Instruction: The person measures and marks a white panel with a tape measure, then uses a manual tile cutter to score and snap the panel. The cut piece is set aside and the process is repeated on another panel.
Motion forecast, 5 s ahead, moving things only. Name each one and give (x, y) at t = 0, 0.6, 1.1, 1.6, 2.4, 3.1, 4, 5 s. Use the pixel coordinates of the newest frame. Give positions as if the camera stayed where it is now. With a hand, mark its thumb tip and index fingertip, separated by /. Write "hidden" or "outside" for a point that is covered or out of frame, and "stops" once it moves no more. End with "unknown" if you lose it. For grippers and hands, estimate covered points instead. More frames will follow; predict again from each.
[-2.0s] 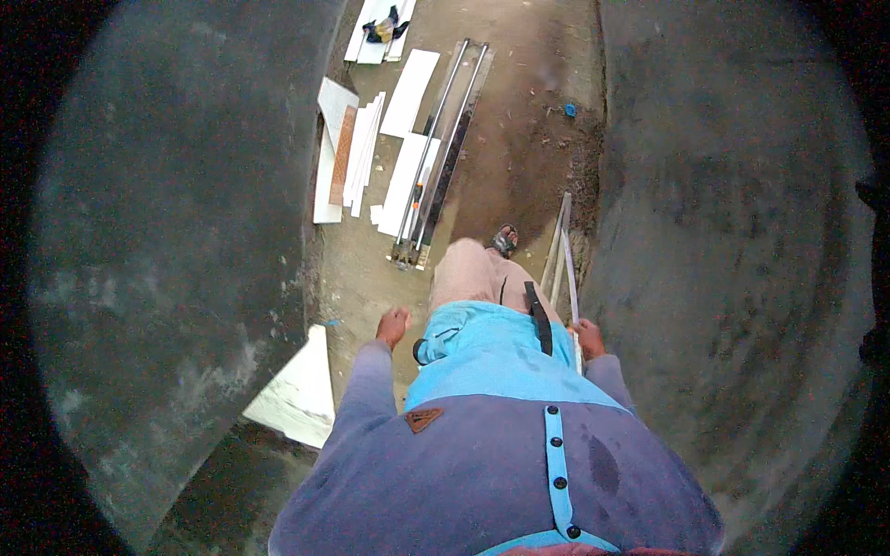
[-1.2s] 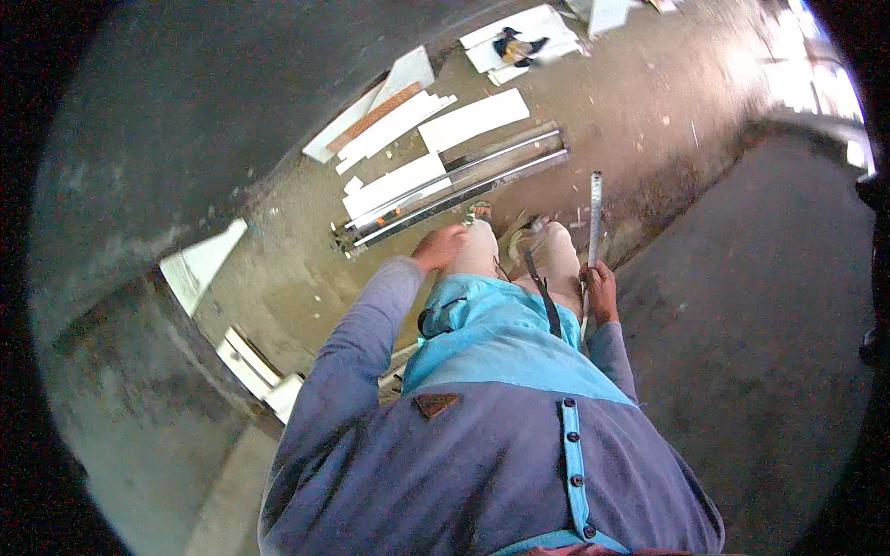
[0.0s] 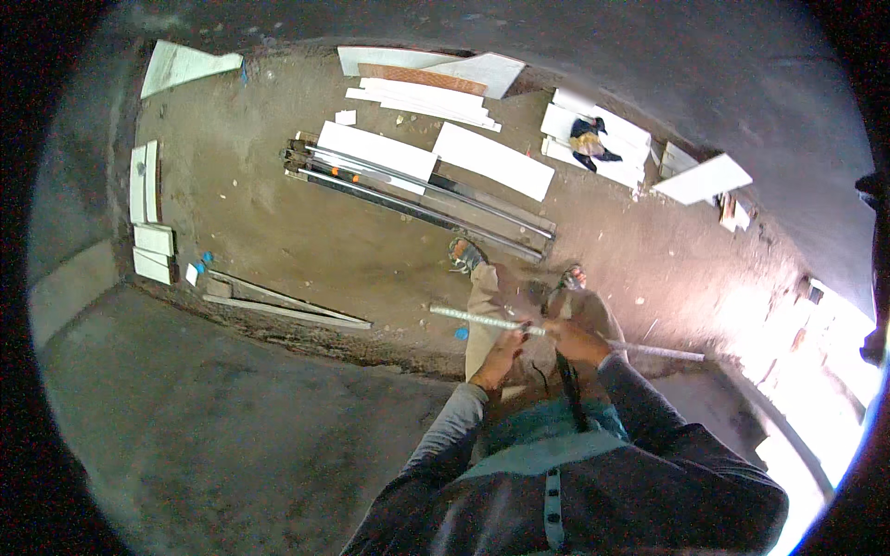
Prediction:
metal tape measure strip: (556, 334) (494, 297) (475, 289) (496, 296) (509, 290) (514, 265) (516, 287) (505, 298)
white rectangular tile: (375, 156) (375, 156) (377, 162) (394, 155) (458, 159) (492, 222) (516, 233) (491, 242)
left hand: (519, 332)/(531, 332) (481, 291)/(495, 293) (473, 288)/(488, 288) (488, 290)/(503, 294) (475, 263)/(484, 264) (485, 247)/(499, 244) (497, 259)/(504, 274) (481, 272)/(495, 280)
right hand: (543, 337)/(540, 330) (421, 157)/(424, 151) (408, 153)/(414, 144) (424, 146)/(420, 135) (520, 165)/(505, 154) (565, 219)/(561, 211) (579, 239)/(584, 243) (567, 247)/(572, 251)

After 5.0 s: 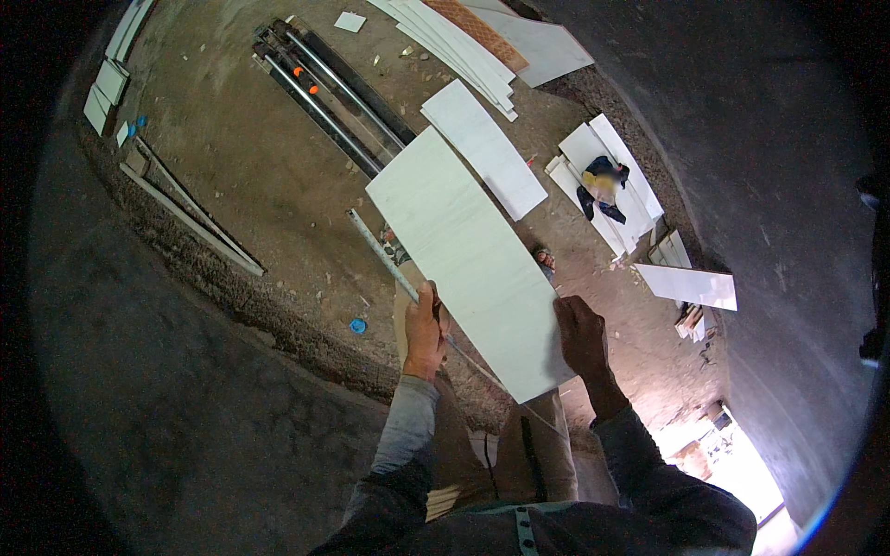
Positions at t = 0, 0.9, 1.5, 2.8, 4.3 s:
metal tape measure strip: (445, 334) (365, 270) (368, 272) (362, 282) (311, 253)
white rectangular tile: (473, 261) (489, 253) (483, 273) (469, 276) (361, 178)
left hand: (427, 284)/(441, 303) (400, 241)/(400, 261) (394, 254)/(396, 266) (389, 259)/(397, 257) (310, 231)/(317, 240)
right hand: (560, 305)/(562, 311) (584, 305)/(584, 304) (585, 314)/(583, 317) (569, 309)/(569, 309) (414, 160)/(419, 152)

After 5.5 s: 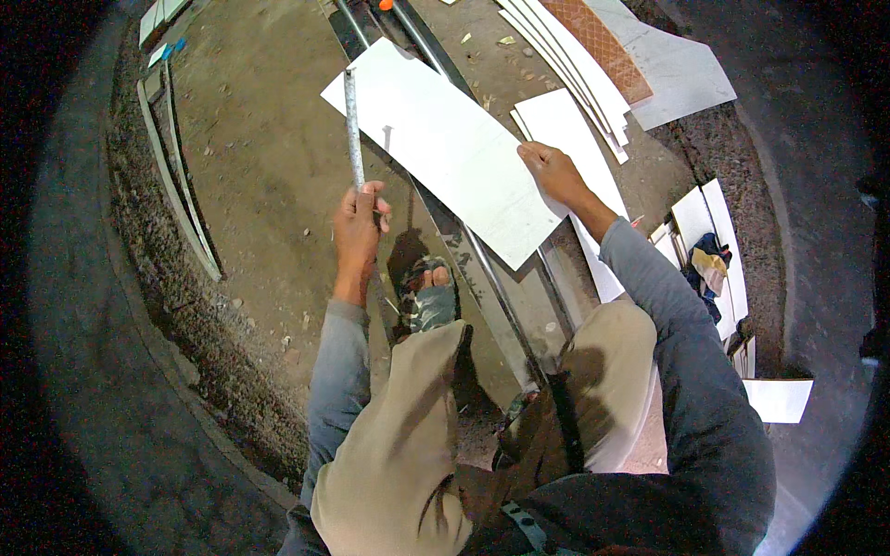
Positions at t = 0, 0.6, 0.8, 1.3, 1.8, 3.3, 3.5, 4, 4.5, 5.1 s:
metal tape measure strip: (362, 195) (563, 155) (669, 200) (664, 218) (661, 207) (556, 187) (554, 189) (549, 211) (539, 239) (541, 232)
white rectangular tile: (448, 146) (440, 130) (440, 130) (476, 158) (468, 155) (448, 146) (449, 147) (455, 159) (460, 169) (468, 179)
left hand: (370, 182)/(384, 184) (568, 152)/(584, 132) (415, 167)/(412, 171) (444, 203)/(438, 203) (430, 194)/(438, 200) (372, 130)/(383, 128) (399, 152)/(383, 143) (405, 159)/(389, 143) (414, 168)/(398, 150) (421, 183)/(408, 170)
right hand: (520, 151)/(522, 149) (496, 244)/(475, 229) (707, 161)/(678, 138) (716, 166)/(696, 138) (705, 159)/(683, 136) (569, 197)/(570, 191) (565, 200)/(565, 195) (566, 222)/(568, 231) (559, 252)/(558, 257) (556, 243)/(556, 244)

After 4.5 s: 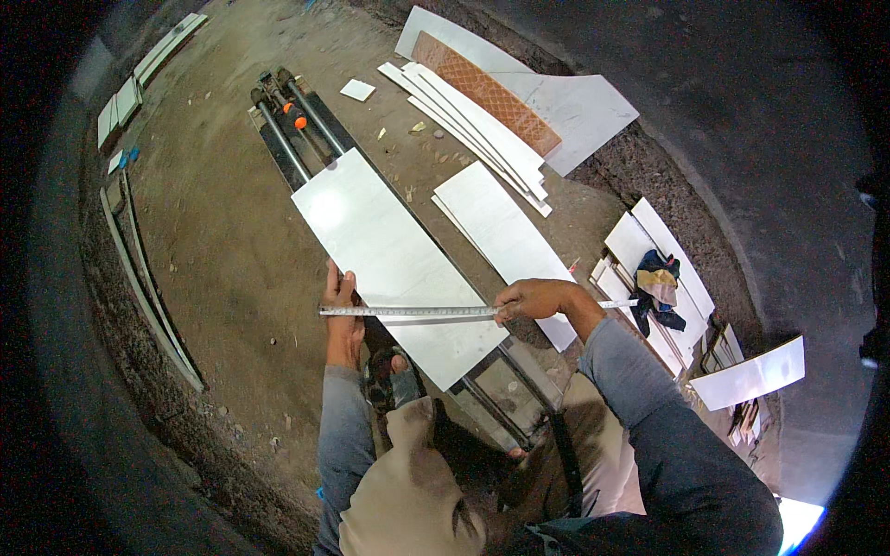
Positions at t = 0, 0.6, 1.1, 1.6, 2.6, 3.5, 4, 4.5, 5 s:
metal tape measure strip: (480, 311) (481, 304) (458, 295) (471, 295) (462, 293) (466, 294) (473, 298) (444, 247) (411, 285)
white rectangular tile: (396, 264) (407, 269) (381, 247) stops
wider white rectangular tile: (466, 46) (466, 46) (466, 46) (466, 46) (397, 27) (350, 9) outside (363, 76) (436, 210)
left hand: (355, 273)/(339, 256) (365, 284)/(353, 272) (343, 276)/(361, 263) (398, 260)/(419, 261) (408, 261)/(427, 267) (409, 261)/(426, 265) (409, 263)/(426, 264) (416, 177)/(447, 165) (383, 247)/(431, 247)
right hand: (501, 318)/(503, 322) (495, 311)/(498, 311) (486, 304)/(493, 309) (523, 68)/(522, 65) (523, 64)/(525, 62) (499, 23)/(495, 14) outside (592, 143)/(582, 140) (570, 263)/(566, 232)

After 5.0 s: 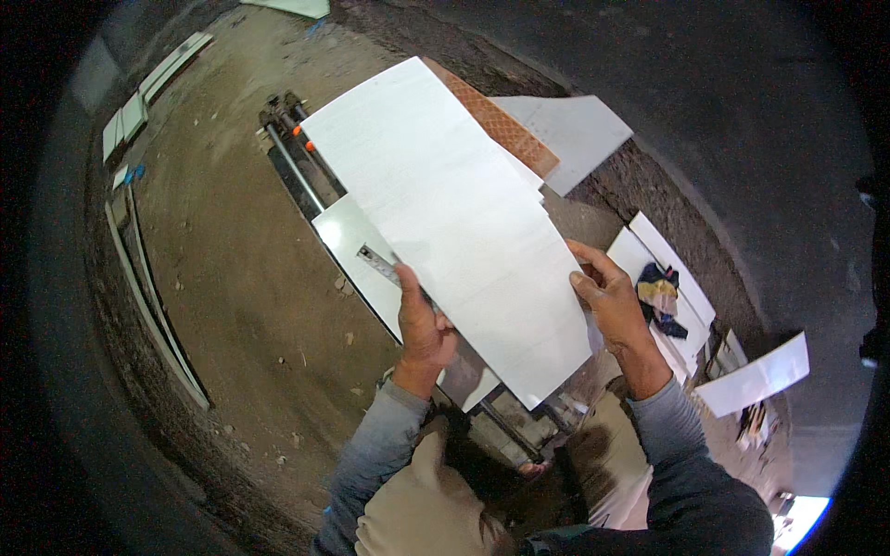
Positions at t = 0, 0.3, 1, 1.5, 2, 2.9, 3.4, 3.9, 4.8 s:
metal tape measure strip: (424, 299) (396, 269) (420, 273) (461, 368) (430, 383) (414, 395) (409, 398) (415, 404) (435, 386)
white rectangular tile: (364, 264) (364, 264) (364, 264) (364, 264) (364, 264) (364, 264) (364, 264) (364, 264) (424, 293)
wider white rectangular tile: (452, 222) (467, 228) (490, 252) (563, 181) (531, 151) (515, 149) (514, 145) (514, 144) (545, 148)
left hand: (397, 263)/(442, 263) (397, 273)/(446, 264) (426, 282)/(469, 277) (407, 280)/(445, 271) (358, 311)/(393, 295) (336, 324)/(357, 305) (333, 317)/(363, 300) (351, 326)/(362, 310) (383, 321)/(390, 314)
right hand: (574, 274)/(569, 245) (590, 286)/(583, 263) (583, 281)/(579, 261) (607, 188)/(608, 175) (564, 146)/(566, 135) (543, 158)/(543, 151) (551, 146)/(562, 132) (552, 153)/(562, 140) (490, 308)/(484, 295)

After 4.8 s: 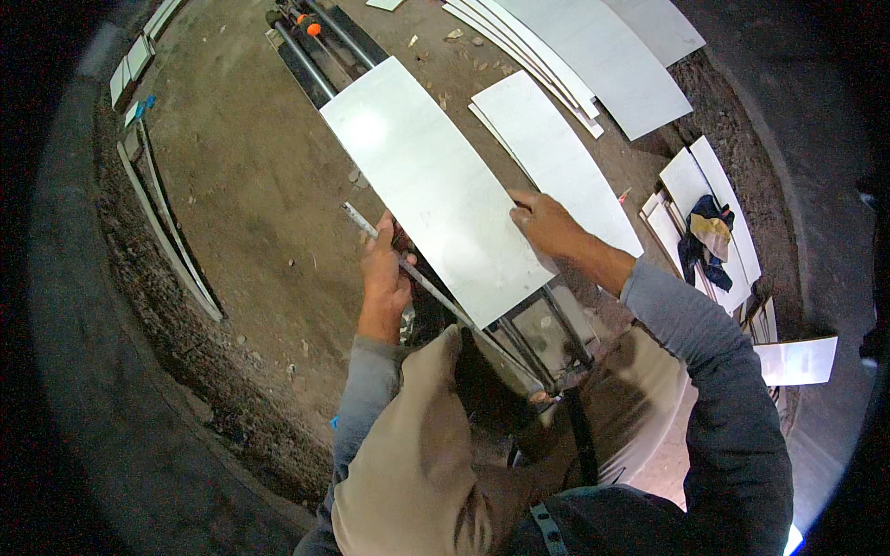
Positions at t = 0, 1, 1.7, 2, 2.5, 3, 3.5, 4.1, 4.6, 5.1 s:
metal tape measure strip: (438, 296) (409, 307) (45, 309) outside (315, 187) (282, 164) stops
left hand: (385, 218)/(396, 210) (316, 221)/(335, 210) unknown
right hand: (511, 213)/(507, 197) (517, 209)/(513, 209) (513, 191)/(521, 188) (602, 31)/(548, 7) (437, 89)/(436, 98) (382, 73)/(390, 73) stops

